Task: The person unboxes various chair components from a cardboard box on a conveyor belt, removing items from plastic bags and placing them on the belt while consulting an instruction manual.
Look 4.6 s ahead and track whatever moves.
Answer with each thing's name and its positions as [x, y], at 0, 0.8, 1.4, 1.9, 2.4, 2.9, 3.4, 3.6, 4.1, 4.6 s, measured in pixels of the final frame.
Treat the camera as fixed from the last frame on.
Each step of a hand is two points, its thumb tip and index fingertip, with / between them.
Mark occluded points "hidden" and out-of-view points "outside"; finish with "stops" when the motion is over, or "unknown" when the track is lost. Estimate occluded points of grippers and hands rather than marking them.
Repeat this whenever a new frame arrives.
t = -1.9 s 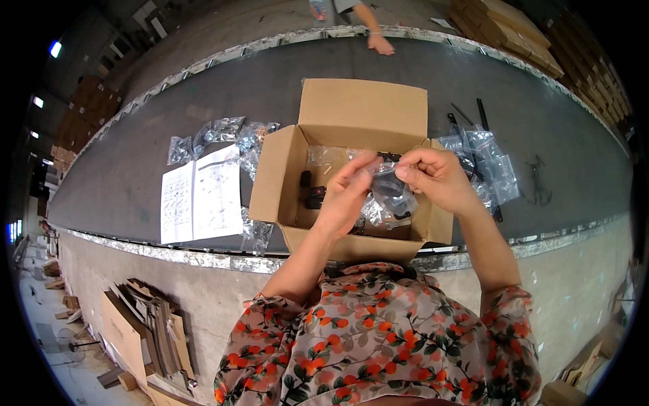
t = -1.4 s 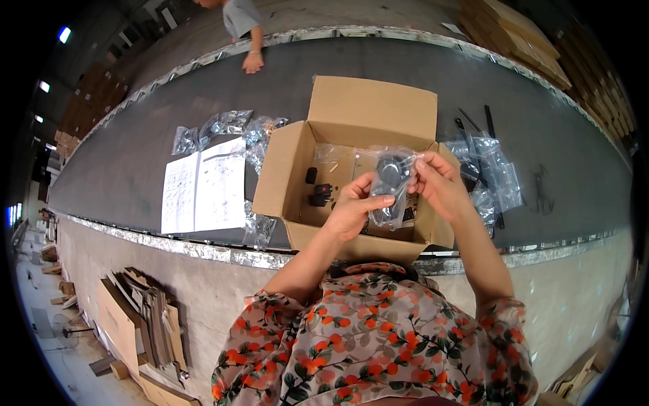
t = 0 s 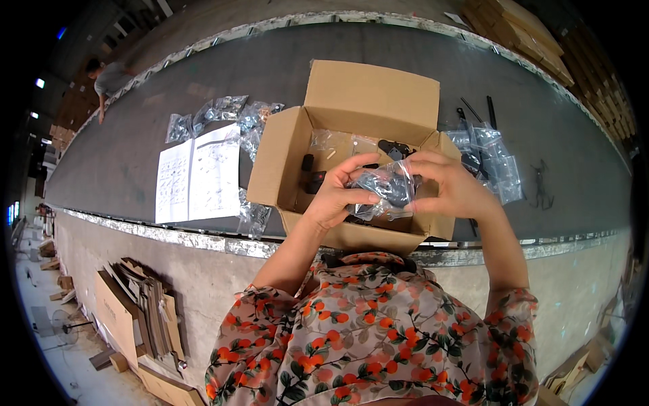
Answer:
left hand: [374, 202]/[378, 159] [369, 204]/[377, 164] [382, 211]/[388, 174] [367, 182]/[380, 162] [360, 178]/[385, 165] [377, 187]/[394, 171] [366, 161]/[377, 159] [362, 163]/[373, 157] [378, 175]/[385, 168] [377, 181]/[383, 173]
right hand: [415, 208]/[405, 173] [412, 224]/[398, 190] [400, 211]/[402, 172] [401, 201]/[405, 183] [412, 206]/[412, 198] [422, 187]/[421, 182] [412, 179]/[409, 170] [407, 175]/[403, 169] [404, 178]/[401, 173] [404, 183]/[403, 179]

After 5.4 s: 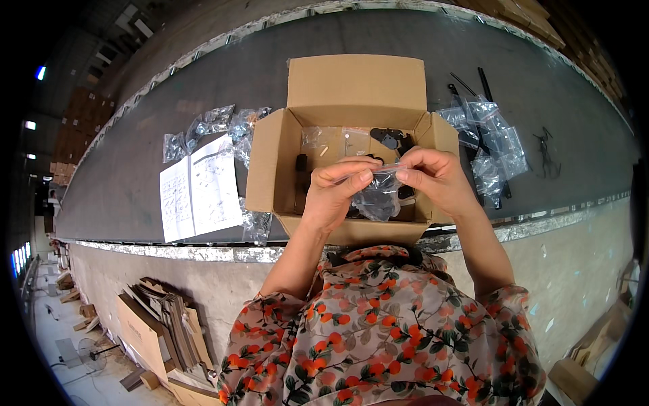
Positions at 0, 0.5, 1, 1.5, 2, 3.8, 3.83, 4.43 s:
left hand: [366, 177]/[373, 168] [373, 177]/[379, 170] [371, 177]/[378, 170] [379, 178]/[386, 169] [376, 165]/[380, 160] [378, 168]/[384, 171] stops

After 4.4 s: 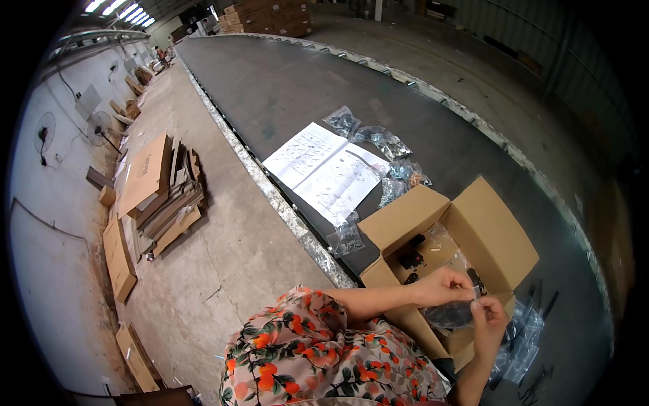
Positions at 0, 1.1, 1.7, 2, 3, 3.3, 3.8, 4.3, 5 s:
zip bag with round black parts: [451, 312] [450, 311] [453, 310] [449, 312] [436, 306] [435, 307] [434, 306] [434, 305] [443, 313]

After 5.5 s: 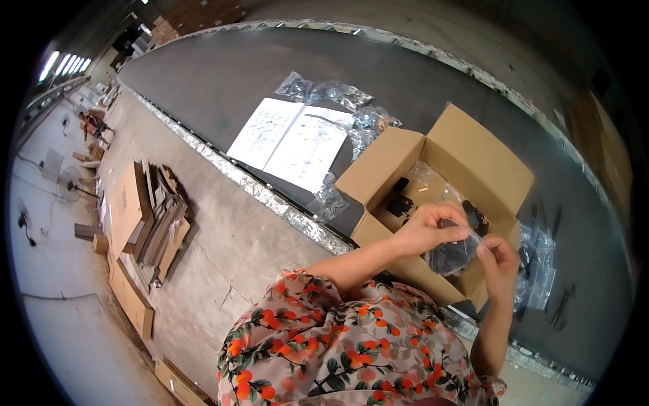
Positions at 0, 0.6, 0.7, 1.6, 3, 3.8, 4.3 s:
zip bag with round black parts: [452, 251] [438, 258] [425, 256] [390, 235] [327, 96] stops
left hand: [464, 236]/[463, 235] [449, 248]/[448, 243] [432, 246]/[431, 240] [389, 213]/[385, 210] [295, 125]/[299, 125] [316, 95]/[312, 100] [316, 81]/[313, 83]
right hand: [479, 247]/[481, 250] [464, 250]/[465, 253] [446, 248]/[449, 249] [408, 252]/[417, 256] [442, 259]/[444, 266] [443, 264]/[446, 268] [444, 267]/[446, 269]

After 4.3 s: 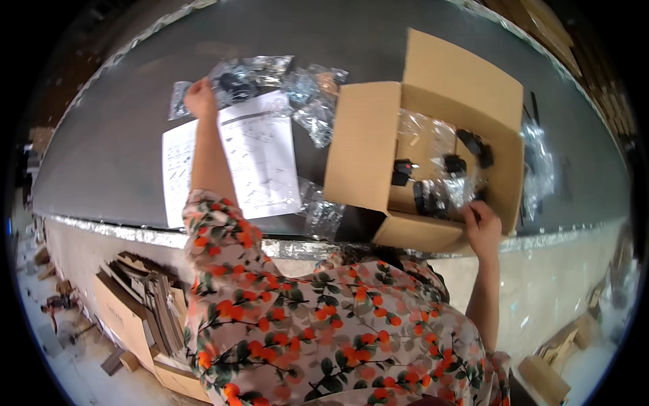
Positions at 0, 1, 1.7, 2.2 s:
clear zip bag: [458, 191] [430, 187] [445, 144] [429, 138]
left hand: [206, 79]/[204, 83] [280, 181]/[276, 174] [428, 149]/[421, 139] [419, 129]/[420, 137]
right hand: [466, 208]/[468, 209] [450, 189]/[444, 172] [462, 172]/[460, 172] [467, 180]/[464, 175]

